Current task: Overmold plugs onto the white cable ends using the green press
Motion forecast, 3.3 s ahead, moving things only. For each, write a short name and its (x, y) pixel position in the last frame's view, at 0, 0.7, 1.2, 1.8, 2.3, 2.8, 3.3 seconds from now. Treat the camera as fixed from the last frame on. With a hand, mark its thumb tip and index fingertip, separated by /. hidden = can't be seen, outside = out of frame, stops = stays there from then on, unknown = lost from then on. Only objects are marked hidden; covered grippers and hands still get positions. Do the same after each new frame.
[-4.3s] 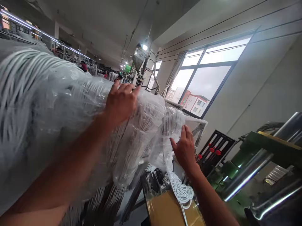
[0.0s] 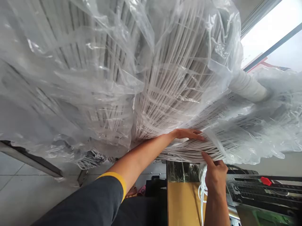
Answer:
plastic-wrapped white cable bundle: (222, 132) (217, 126) (215, 131) (200, 118) (224, 162) outside hidden
left hand: (205, 139)/(207, 142) (186, 148)/(185, 148) (186, 159)/(185, 131) (198, 159)/(189, 156) unknown
right hand: (202, 152)/(205, 150) (197, 149)/(192, 145) (210, 144)/(204, 133) (177, 158)/(180, 147) outside/(179, 218) outside unknown

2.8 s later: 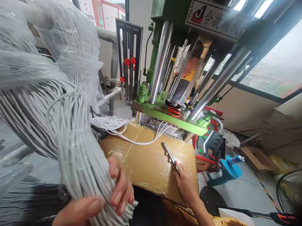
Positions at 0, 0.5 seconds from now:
plastic-wrapped white cable bundle: (47, 110) (84, 97)
metal plug holder bar: (170, 156) (200, 158)
left hand: (104, 195)/(110, 183) (157, 128)/(155, 125)
right hand: (179, 174)/(175, 162) (155, 201)/(159, 149)

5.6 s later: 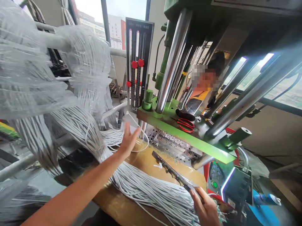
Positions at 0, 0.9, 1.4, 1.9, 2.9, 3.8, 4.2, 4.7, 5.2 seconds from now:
plastic-wrapped white cable bundle: (73, 126) (73, 126) (73, 126) (68, 125) (54, 126) (72, 124) (89, 122) (75, 132) (86, 136)
plastic-wrapped white cable bundle: (90, 75) (90, 75) (90, 75) (87, 79) (88, 82) (98, 76) stops
metal plug holder bar: (174, 172) (191, 221) (177, 161) (172, 152) stops
small bunch of white cables: (141, 141) (139, 154) (139, 154) (132, 140) (117, 118) hidden hidden hidden hidden
left hand: (137, 125)/(133, 121) (170, 183)/(159, 186) (166, 153)/(161, 154) (110, 174)/(105, 170) (96, 178)/(85, 187) (67, 157)/(44, 148) (85, 133)/(70, 122) (108, 187)/(107, 168) (168, 199)/(167, 171)
right hand: (191, 191)/(189, 195) (165, 216)/outside unknown

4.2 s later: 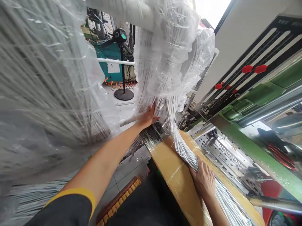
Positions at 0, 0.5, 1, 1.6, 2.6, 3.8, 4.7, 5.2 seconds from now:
plastic-wrapped white cable bundle: (169, 110) (172, 115) (177, 119) (173, 119) stops
metal plug holder bar: (223, 188) (225, 190) (227, 191) (220, 175) (235, 182) (230, 185) (222, 186) (224, 187)
small bunch of white cables: hidden hidden hidden hidden (226, 212) (212, 195) (213, 202) (211, 195)
left hand: (159, 116)/(153, 104) (180, 170)/(187, 156) (225, 214)/(224, 186) (219, 181)/(214, 181) (239, 223)/outside (230, 200)/(225, 200) (219, 207)/(227, 213) (219, 192)/(218, 192)
right hand: (193, 166)/(198, 156) (214, 201)/(221, 186) (253, 219)/(245, 208) (248, 202)/(241, 192) outside/(238, 218) (251, 214)/(238, 198) (225, 206)/(220, 189) (223, 204)/(219, 189)

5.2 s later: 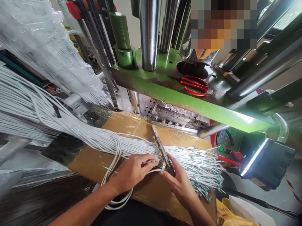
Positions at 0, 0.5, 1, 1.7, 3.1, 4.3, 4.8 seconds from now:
metal plug holder bar: (163, 151) (165, 150) (159, 145) (164, 150) (171, 151) (174, 112) (174, 113)
small bunch of white cables: (149, 169) (151, 167) (134, 165) (146, 167) (150, 165) (170, 127) (171, 127)
left hand: (156, 162)/(158, 161) (156, 159)/(163, 157) unknown
right hand: (161, 170)/(165, 152) (162, 169)/(165, 151) (158, 170)/(158, 152) (163, 168)/(164, 150) (171, 170)/(172, 153) (186, 109)/(188, 106) (184, 114)/(186, 111)

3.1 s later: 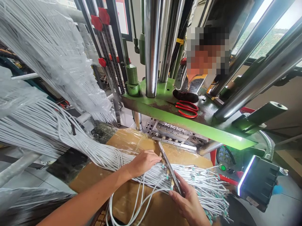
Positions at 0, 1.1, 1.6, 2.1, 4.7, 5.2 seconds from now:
metal plug holder bar: (170, 168) (173, 129) (174, 130) (174, 130) hidden hidden
small bunch of white cables: (150, 185) (170, 143) (171, 143) (170, 145) stops
left hand: (159, 160)/(163, 161) (167, 124)/(163, 121) unknown
right hand: (170, 190)/(171, 171) (185, 126)/(186, 124) (183, 131)/(185, 128) (178, 131)/(179, 128) unknown

